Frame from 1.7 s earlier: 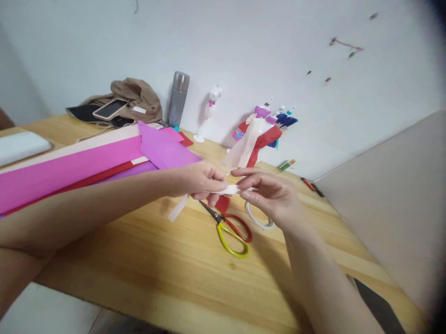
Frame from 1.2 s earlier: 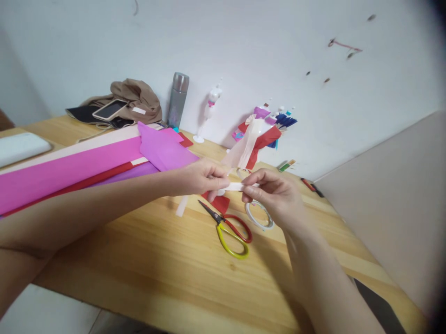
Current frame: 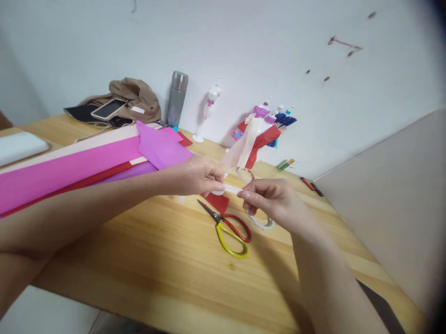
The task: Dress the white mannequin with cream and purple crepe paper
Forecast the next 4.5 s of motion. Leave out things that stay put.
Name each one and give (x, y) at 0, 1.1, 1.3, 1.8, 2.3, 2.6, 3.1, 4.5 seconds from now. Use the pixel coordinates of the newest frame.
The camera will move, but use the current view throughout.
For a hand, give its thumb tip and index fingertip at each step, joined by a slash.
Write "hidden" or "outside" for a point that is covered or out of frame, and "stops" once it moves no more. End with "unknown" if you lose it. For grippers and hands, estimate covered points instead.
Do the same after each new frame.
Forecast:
cream crepe paper strip: (231, 189) (235, 178) (240, 170) (250, 162) (296, 84) (252, 125) (248, 139) (249, 146)
left hand: (223, 189)/(215, 194) (202, 172)/(192, 176) (202, 162)/(197, 166) (204, 147)/(197, 155) (258, 63)/(254, 75) (227, 111)/(227, 118) (224, 131)/(223, 138) (235, 148)/(232, 151)
right hand: (235, 191)/(245, 207) (269, 190)/(267, 198) (275, 184)/(278, 194) (293, 177)/(286, 183) (325, 105)/(323, 115) (275, 137)/(272, 144) (271, 149)/(266, 157) (262, 155)/(253, 163)

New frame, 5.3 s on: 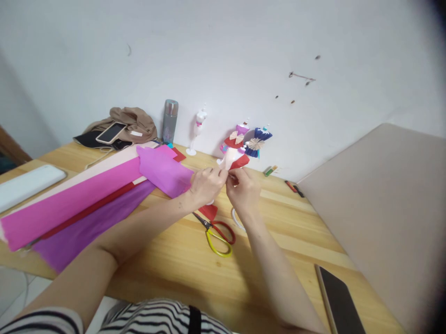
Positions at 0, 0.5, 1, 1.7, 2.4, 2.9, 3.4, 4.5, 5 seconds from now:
left hand: (218, 175)/(220, 175) (224, 176)/(226, 180) (228, 175)/(227, 176) (225, 178)/(227, 177) (225, 177)/(221, 176) (223, 179)/(220, 179) (221, 176)/(222, 178) (226, 171)/(223, 177) (227, 174)/(223, 178)

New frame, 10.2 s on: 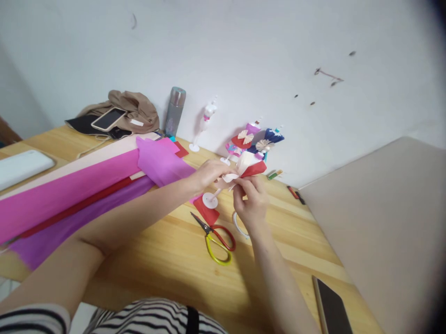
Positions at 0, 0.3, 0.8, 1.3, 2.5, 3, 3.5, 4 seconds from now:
cream crepe paper strip: (230, 178) (230, 180) (235, 183) (239, 180) stops
left hand: (229, 174)/(238, 178) (229, 174)/(238, 179) (230, 173)/(238, 182) (236, 177)/(240, 180) (238, 177)/(240, 169) (237, 175)/(240, 166) stops
right hand: (238, 185)/(230, 182) (238, 185)/(230, 184) (246, 183)/(238, 185) (239, 179)/(244, 186) (245, 182)/(238, 176) (245, 175)/(247, 171) (252, 174)/(249, 176) (245, 175)/(244, 178)

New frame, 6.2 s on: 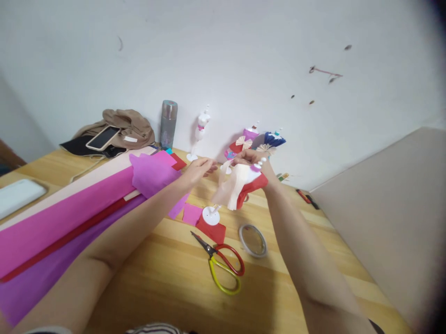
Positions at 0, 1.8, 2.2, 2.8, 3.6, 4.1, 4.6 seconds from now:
cream crepe paper strip: (224, 167) (214, 181) (198, 204) (221, 202) (232, 200) stops
left hand: (215, 159)/(218, 164) (222, 182)/(222, 175) unknown
right hand: (233, 159)/(239, 162) (241, 184)/(243, 184) (235, 180)/(237, 178) (242, 196)/(246, 200) (240, 192)/(247, 200) (239, 192)/(246, 198) (240, 192)/(244, 189)

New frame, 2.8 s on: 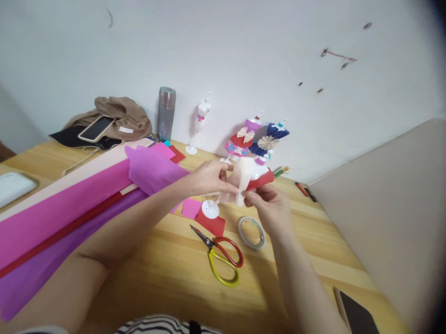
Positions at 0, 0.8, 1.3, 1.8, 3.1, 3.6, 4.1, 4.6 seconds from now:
cream crepe paper strip: (222, 196) (233, 194) (236, 192) (236, 192) (239, 189) (239, 189) (238, 190) (203, 192)
left hand: (238, 192)/(236, 181) (243, 192)/(229, 187) (242, 191)/(238, 182) stops
right hand: (243, 190)/(247, 193) (242, 186)/(249, 194) (241, 186)/(248, 192) (242, 186)/(245, 183) (241, 186)/(247, 183) (243, 186)/(251, 178) (243, 187)/(249, 189) (242, 186)/(248, 186)

